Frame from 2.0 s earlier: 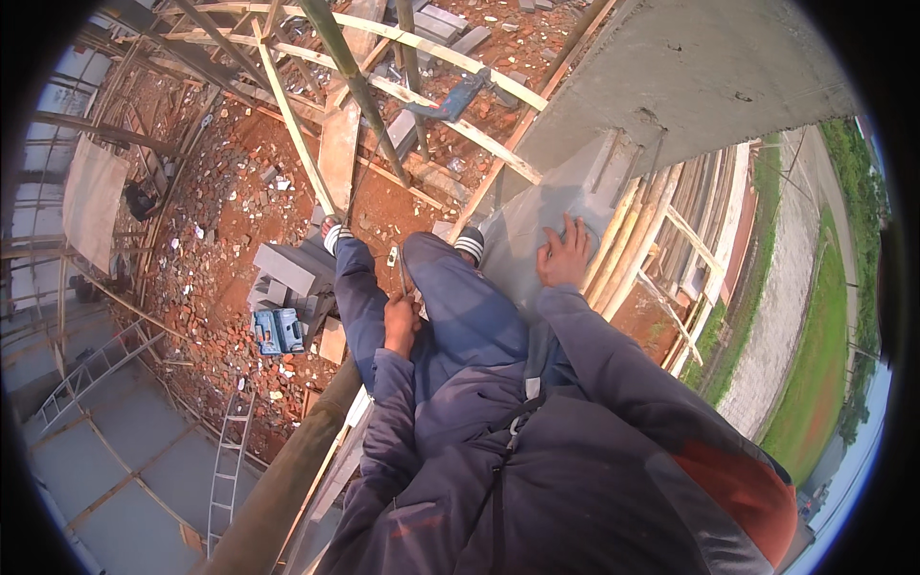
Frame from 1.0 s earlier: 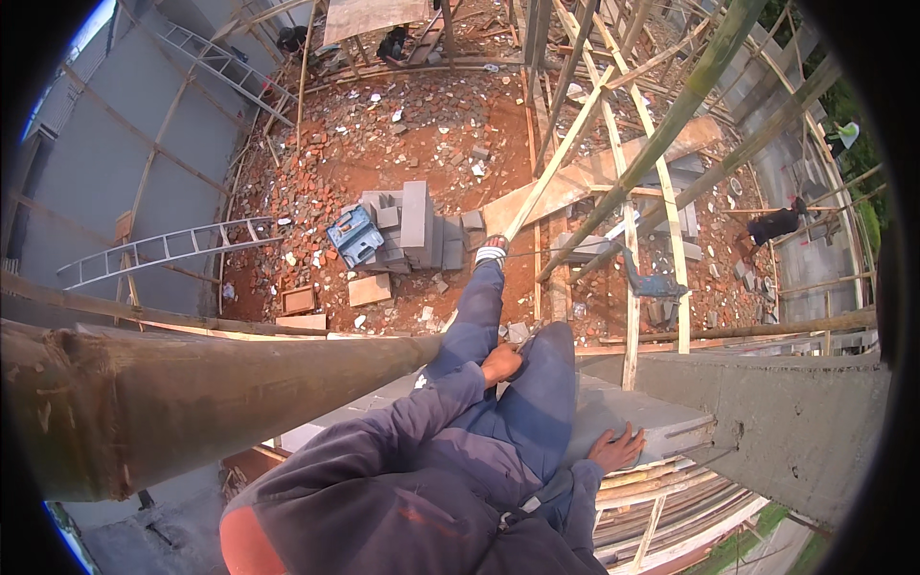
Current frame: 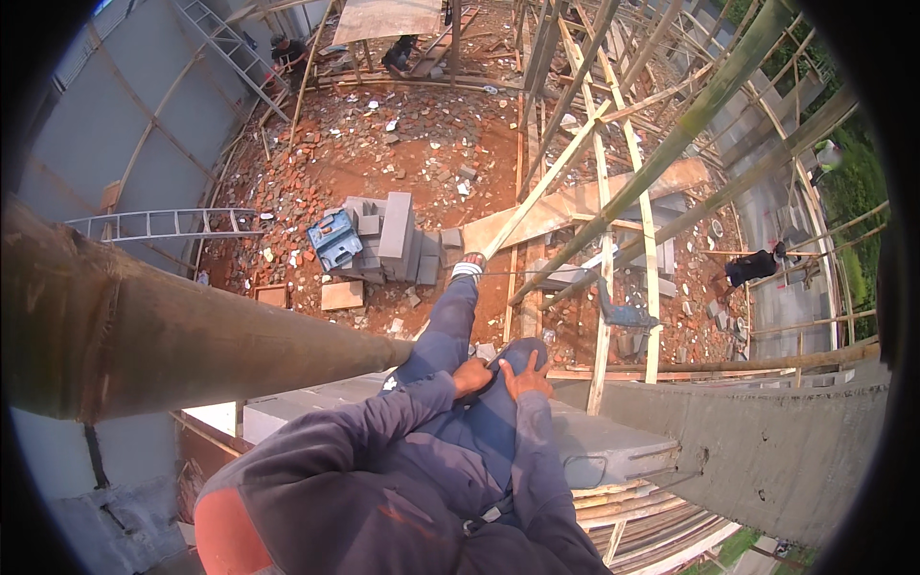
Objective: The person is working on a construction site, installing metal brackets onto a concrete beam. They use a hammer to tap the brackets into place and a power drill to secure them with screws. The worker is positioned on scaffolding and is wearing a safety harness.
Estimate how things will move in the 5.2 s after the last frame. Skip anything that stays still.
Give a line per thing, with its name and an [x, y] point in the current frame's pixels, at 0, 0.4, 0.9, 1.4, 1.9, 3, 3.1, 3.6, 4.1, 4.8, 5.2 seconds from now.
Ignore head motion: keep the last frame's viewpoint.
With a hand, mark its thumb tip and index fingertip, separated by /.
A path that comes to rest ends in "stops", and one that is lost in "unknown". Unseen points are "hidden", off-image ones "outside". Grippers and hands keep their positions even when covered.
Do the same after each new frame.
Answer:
short steel rebar rod: [486, 368] [480, 368] [484, 369] [483, 368] [483, 370] [486, 341] [483, 343] [497, 338] [493, 342] [496, 348] [497, 353]
left hand: [489, 372]/[487, 370] [484, 373]/[483, 366] [486, 374]/[484, 371] [486, 374]/[483, 371] [484, 373]/[482, 368] [493, 356]/[490, 355] [492, 356]/[489, 355] [504, 359]/[492, 362] stops
right hand: [499, 365]/[536, 349] [499, 371]/[534, 351] [501, 372]/[536, 351] [502, 371]/[536, 351] [502, 370]/[535, 352] [494, 329]/[508, 305] [496, 328]/[516, 303] [513, 316]/[523, 308] [508, 317]/[505, 319] [507, 322]/[504, 323] [505, 324]/[505, 325]

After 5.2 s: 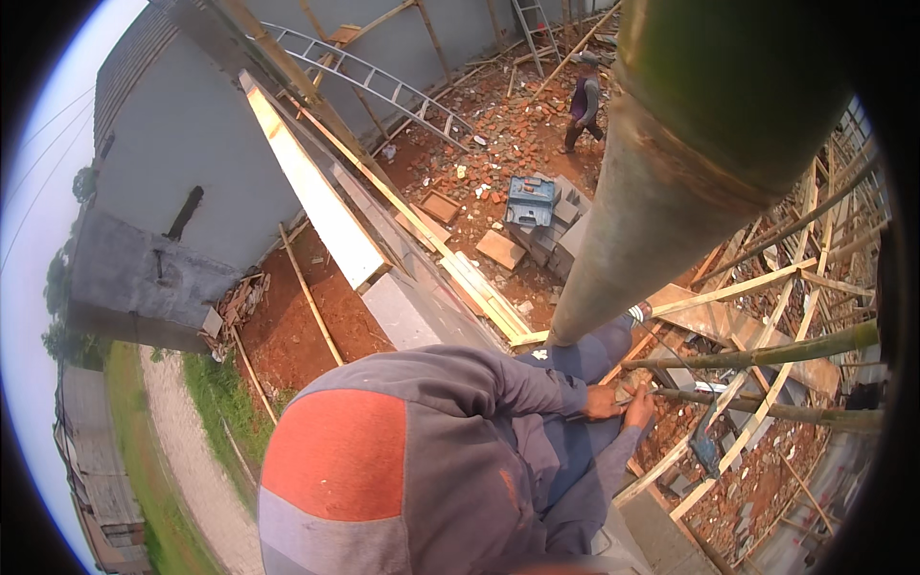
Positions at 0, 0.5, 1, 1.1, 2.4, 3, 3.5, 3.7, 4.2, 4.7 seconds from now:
wooden-handled hammer: hidden hidden hidden hidden [615, 237] [615, 237] [615, 237] [619, 228] [653, 311] [630, 422]
short steel rebar rod: [621, 398] [621, 401] [611, 389] [611, 389] [607, 396] [625, 412] [636, 412] [633, 415] [691, 434] [610, 523]
left hand: [624, 410]/[602, 413] [620, 409]/[598, 413] [616, 401]/[593, 405] [615, 400]/[592, 403] [621, 400]/[592, 409] [670, 306]/[660, 304] [658, 282]/[658, 254] [657, 266]/[653, 252] [737, 356]/[721, 363] [686, 471]/[652, 493]
right hand: [645, 382]/[641, 382] [641, 382]/[638, 382] [637, 375]/[631, 379] [635, 372]/[629, 377] [639, 377]/[628, 373] [659, 409]/[651, 395] [650, 404]/[647, 393] [652, 401]/[650, 389] [695, 413]/[712, 420] [635, 505]/[633, 502]

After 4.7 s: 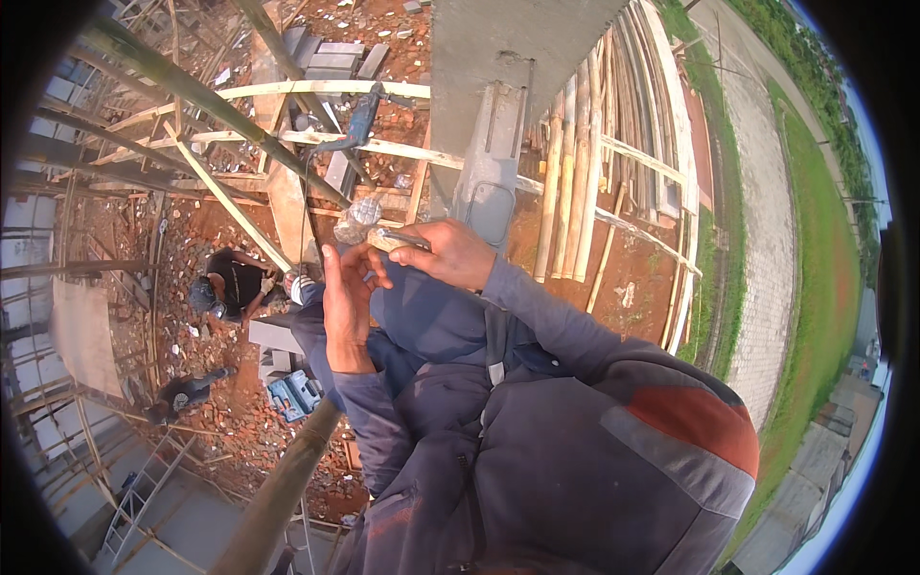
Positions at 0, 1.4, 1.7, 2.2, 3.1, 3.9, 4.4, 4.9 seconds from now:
wooden-handled hammer: [379, 234] [432, 210] [430, 229] [417, 195] [427, 228] [416, 213] [418, 189] [417, 246]
short steel rebar rod: [438, 253] [549, 115] [542, 116] [542, 114] [545, 121] stops
left hand: [324, 246]/[377, 242] [457, 196]/[454, 178] [462, 188]/[464, 174] [443, 158]/[442, 149] [453, 181]/[458, 172] [435, 178]/[444, 167] [441, 163]/[444, 154] [452, 191]/[455, 182]
right hand: [398, 255]/[404, 247] [517, 95]/[521, 113] [510, 95]/[513, 111] stops

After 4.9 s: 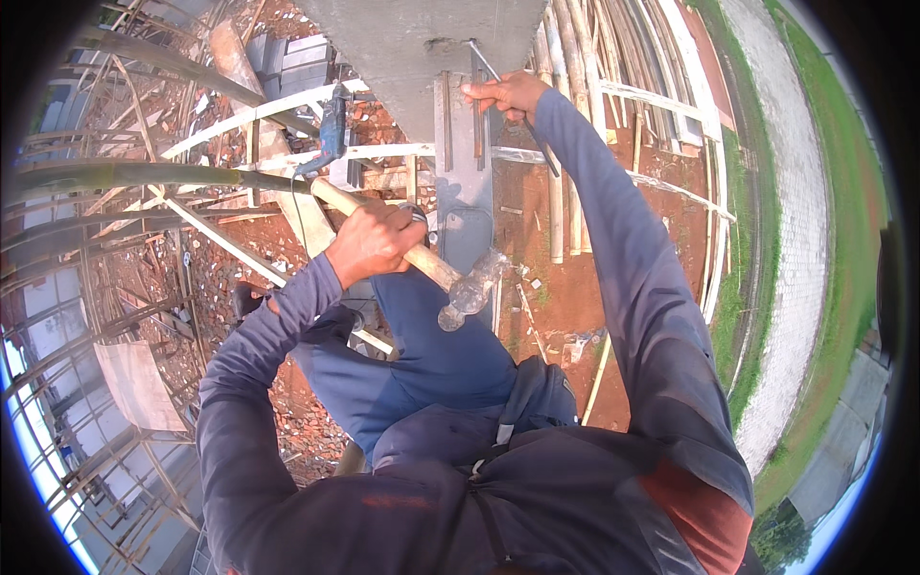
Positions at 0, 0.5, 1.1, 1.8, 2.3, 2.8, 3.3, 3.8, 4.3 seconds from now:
wooden-handled hammer: [417, 253] [356, 148] [458, 231] [420, 164] [370, 184] [422, 214] [419, 197] [431, 247] [410, 200]
short steel rebar rod: [515, 105] [510, 96] [509, 101] [506, 98] [512, 107] [510, 128] [510, 130] [506, 132] [502, 127]
left hand: [410, 240]/[409, 231] [360, 159]/[357, 146] [469, 252]/[446, 241] [432, 187]/[410, 181] [387, 205]/[372, 198] [414, 220]/[415, 203] [412, 202]/[410, 197] [421, 236]/[422, 229] [398, 203]/[400, 190]
right hand: [460, 91]/[468, 100] [460, 85]/[466, 97] [455, 82]/[464, 98] [456, 90]/[463, 101] [464, 86]/[465, 100] [473, 125]/[486, 134] [472, 123]/[486, 133] [472, 125]/[487, 132] [463, 124]/[484, 130]

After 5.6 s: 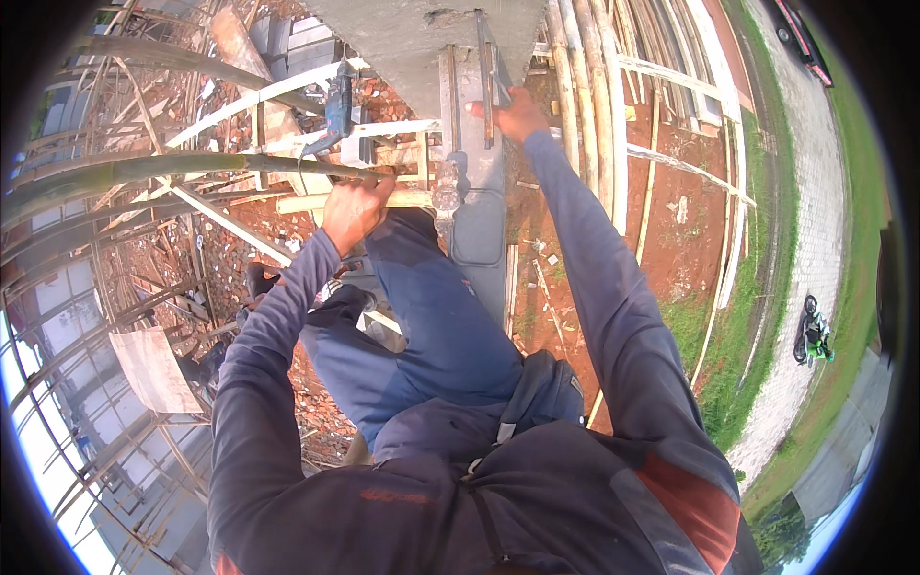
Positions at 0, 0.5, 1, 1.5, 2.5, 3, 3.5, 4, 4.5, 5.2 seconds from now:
wooden-handled hammer: [390, 200] [410, 208] [408, 182] [409, 223] [401, 206] [412, 249] [394, 203] [409, 245] [397, 174] [385, 150]
short steel rebar rod: [509, 99] [496, 112] [500, 106] [492, 107] [491, 103] [497, 106] [494, 102] [502, 105] [503, 105] [495, 105]
left hand: [379, 198]/[384, 188] [401, 209]/[406, 198] [398, 185]/[395, 177] [398, 220]/[396, 212] [384, 214]/[388, 198] [408, 240]/[406, 235] [386, 198]/[386, 189] [404, 238]/[404, 233] [387, 176]/[385, 171] [377, 152]/[377, 142]
right hand: [473, 109]/[512, 90] [448, 105]/[473, 101] [457, 101]/[477, 101] [452, 99]/[480, 101] [448, 93]/[457, 104] [450, 91]/[457, 98] [453, 87]/[458, 96] [457, 90]/[463, 99] [459, 92]/[463, 99] [451, 91]/[455, 100]

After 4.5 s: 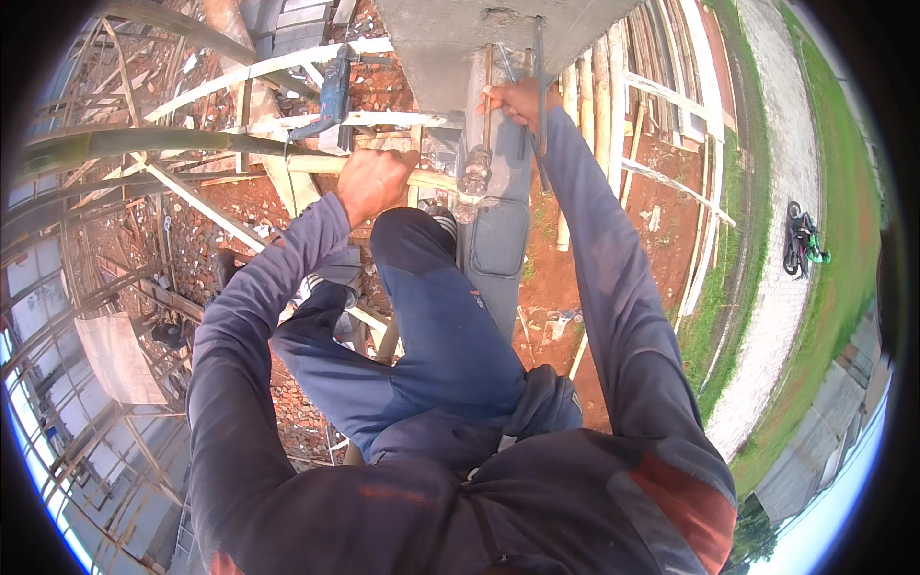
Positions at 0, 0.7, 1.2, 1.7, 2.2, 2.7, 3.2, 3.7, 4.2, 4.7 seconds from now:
wooden-handled hammer: [411, 175] [401, 148] [425, 266] [403, 181] [373, 130] [337, 253] [353, 347] [351, 373] [360, 375] [447, 281]
short steel rebar rod: [523, 114] [518, 113] [519, 116] [519, 116] [515, 113] [516, 95] [510, 113] [512, 110] [518, 234] [578, 266]
left hand: [401, 176]/[399, 171] [392, 150]/[393, 138] [422, 255]/[428, 247] [395, 178]/[393, 171] [365, 131]/[366, 116] [360, 247]/[359, 256] [366, 336]/[366, 342] [356, 358]/[358, 367] [349, 356]/[353, 374] [453, 295]/[440, 288]
right hand: [481, 94]/[482, 103] [474, 93]/[476, 103] [476, 90]/[478, 100] [479, 89]/[477, 103] [474, 93]/[480, 102] [479, 93]/[500, 86] [478, 126]/[494, 85] [478, 112]/[503, 75] [491, 227]/[490, 202] [569, 230]/[573, 208]

